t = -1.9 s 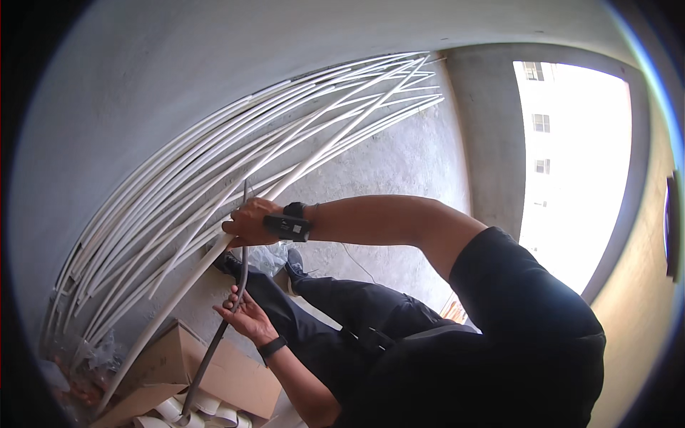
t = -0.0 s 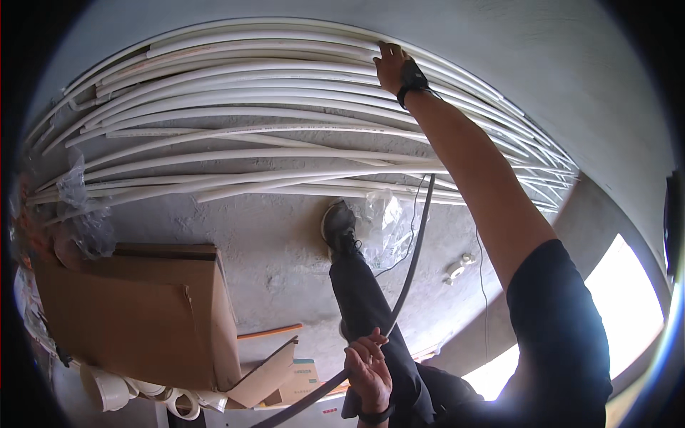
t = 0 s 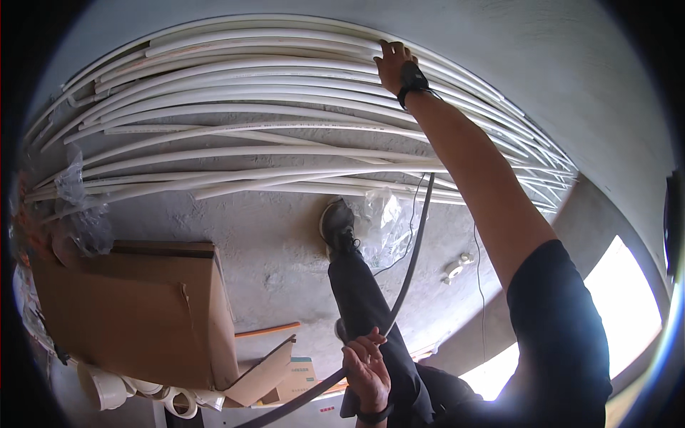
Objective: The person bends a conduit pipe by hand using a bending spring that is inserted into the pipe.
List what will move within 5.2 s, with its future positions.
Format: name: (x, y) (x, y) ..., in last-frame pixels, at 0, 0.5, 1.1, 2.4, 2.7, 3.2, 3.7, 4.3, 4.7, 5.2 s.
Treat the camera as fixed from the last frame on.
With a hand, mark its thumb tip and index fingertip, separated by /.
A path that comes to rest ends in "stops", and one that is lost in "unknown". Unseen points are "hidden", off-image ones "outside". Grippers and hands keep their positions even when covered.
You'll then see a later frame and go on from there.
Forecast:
short white PVC conduit pipe: (268, 34) (340, 105) (545, 294) outside outside outside outside outside outside outside
dark metal bending spring: (381, 337) (382, 347) outside outside outside outside outside outside outside outside
left hand: (344, 343)/(371, 354) (354, 340)/(376, 351) outside outside outside outside outside outside outside outside
right hand: (384, 51)/(389, 36) (453, 171)/(458, 160) (528, 341)/(531, 337) (581, 420)/(579, 418) (581, 409)/(577, 416) (605, 398)/(596, 409) (610, 390)/(602, 402) (614, 396)/(605, 408) unknown

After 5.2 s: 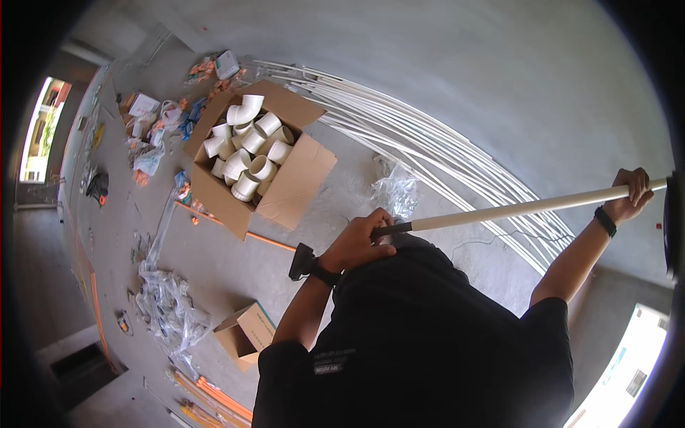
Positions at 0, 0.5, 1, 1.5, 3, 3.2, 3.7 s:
short white PVC conduit pipe: (535, 207) (513, 159) (294, 62) (153, 187) (188, 188) (186, 190) (213, 185)
dark metal bending spring: (383, 232) (378, 231) (335, 243) (324, 192) (338, 204) (339, 201) (354, 201)
left hand: (394, 248)/(389, 226) (406, 227)/(401, 216) (326, 168)/(331, 183) (202, 192)/(230, 184) (230, 185)/(248, 189) (240, 182)/(255, 187) (269, 179)/(280, 185)

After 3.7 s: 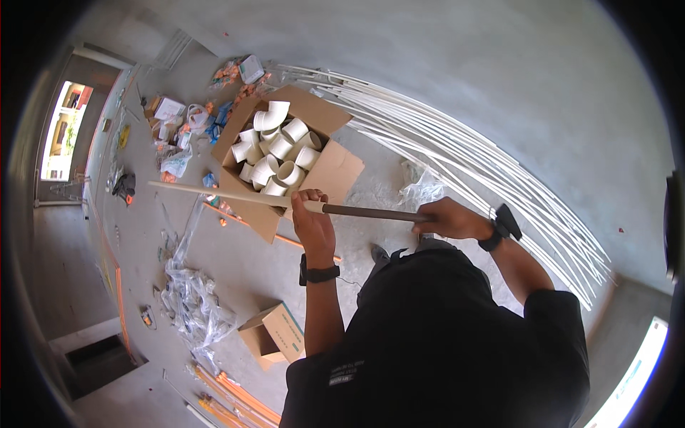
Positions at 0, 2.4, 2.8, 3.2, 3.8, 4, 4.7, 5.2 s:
short white PVC conduit pipe: (241, 196) (376, 232) (368, 235) (335, 239) (356, 200) (351, 206) (335, 194) (314, 145)
left hand: (297, 191)/(307, 197) (343, 253)/(331, 252) (328, 269)/(314, 267) (300, 267)/(282, 272) (283, 242)/(270, 247) (291, 237)/(279, 244) (305, 238)/(294, 253) (262, 223)/(258, 237)
right hand: (416, 226)/(422, 224) (543, 165)/(540, 155) (526, 132)/(546, 129) (508, 130)/(524, 126) (456, 161)/(478, 148) (440, 171)/(462, 161) (429, 196)/(452, 201) (429, 108)/(453, 101)

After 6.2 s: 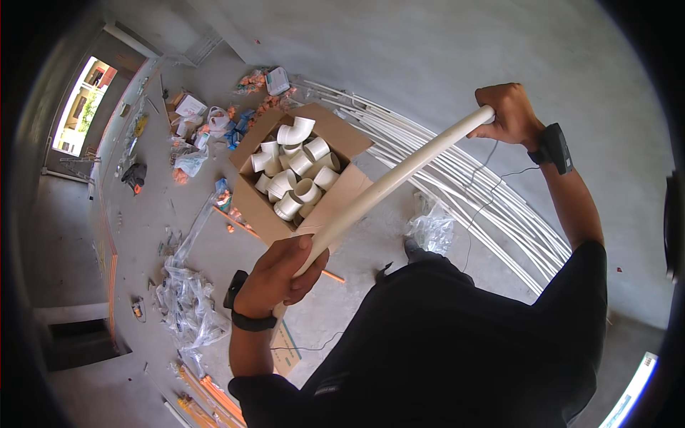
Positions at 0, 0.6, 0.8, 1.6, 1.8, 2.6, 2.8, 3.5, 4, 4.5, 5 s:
short white PVC conduit pipe: (359, 205) (330, 175) (309, 162) (250, 136) (237, 122) (182, 120) (166, 110) (159, 135) (192, 107) (223, 130) (198, 157)
left hand: (307, 231)/(320, 267) (263, 210)/(286, 243) (232, 203)/(268, 229) (147, 199)/(209, 220) (134, 179)/(197, 200) (81, 212)/(154, 221) (72, 211)/(140, 199) (100, 199)/(141, 196) (211, 218)/(244, 211) (239, 241)/(253, 256) (222, 262)/(237, 277)
right hand: (468, 137)/(490, 110) (439, 142)/(463, 135) (427, 142)/(449, 140) (366, 184)/(373, 196) (353, 192)/(357, 213) (272, 239)/(278, 244) (263, 239)/(272, 250) (352, 152)/(358, 144) (384, 131)/(393, 121) (411, 104)/(421, 90) (394, 135)/(400, 121)

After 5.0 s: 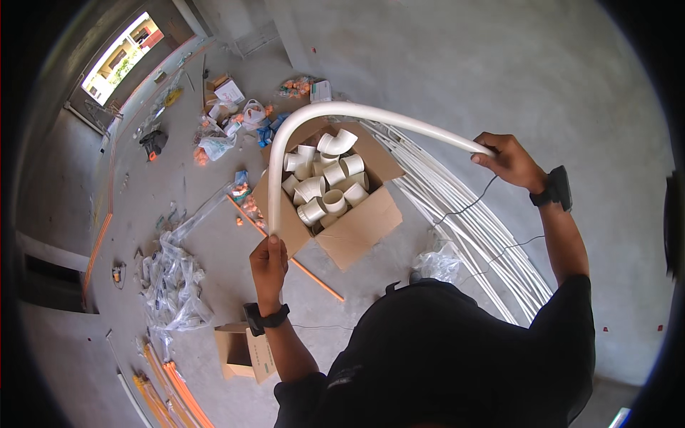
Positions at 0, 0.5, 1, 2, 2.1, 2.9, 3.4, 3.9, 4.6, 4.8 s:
short white PVC conduit pipe: (298, 117) (283, 106) (325, 85) (222, 209) (222, 211) (219, 247) (233, 252) (148, 306) (116, 301) (112, 273)
left hand: (273, 232)/(281, 253) (263, 228)/(275, 252) (283, 202)/(295, 227) (242, 290)/(258, 303) (243, 290)/(259, 303) (254, 305)/(263, 307) (255, 316)/(262, 318) (186, 356)/(200, 346) (125, 318)/(132, 322) (123, 289)/(124, 296)
right hand: (473, 156)/(476, 148) (418, 206)/(425, 222) (350, 243)/(351, 262) (410, 197)/(401, 182) (407, 199)/(398, 183) (328, 200)/(299, 191) (228, 190)/(224, 190) (185, 227)/(184, 223) (144, 223)/(140, 218) (143, 202)/(139, 198)

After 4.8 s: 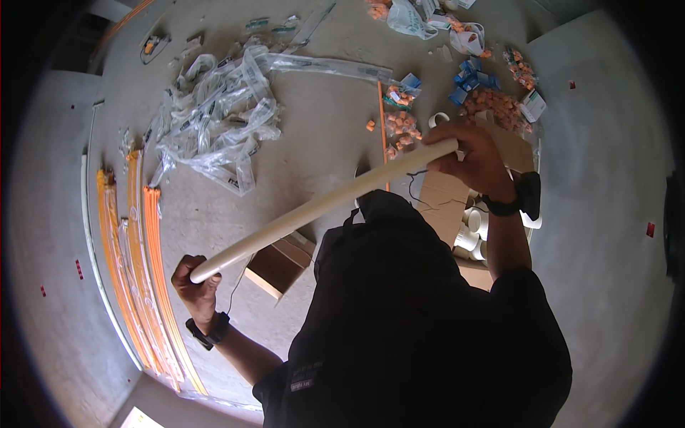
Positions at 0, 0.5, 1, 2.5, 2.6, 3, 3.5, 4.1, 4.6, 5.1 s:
short white PVC conduit pipe: (219, 262) (238, 80) outside hidden hidden hidden hidden hidden hidden hidden
left hand: (222, 271)/(206, 264) (239, 107)/(218, 117) outside/(215, 14) outside outside outside outside outside outside unknown
right hand: (429, 164)/(425, 139) (329, 44)/(329, 35) outside unknown

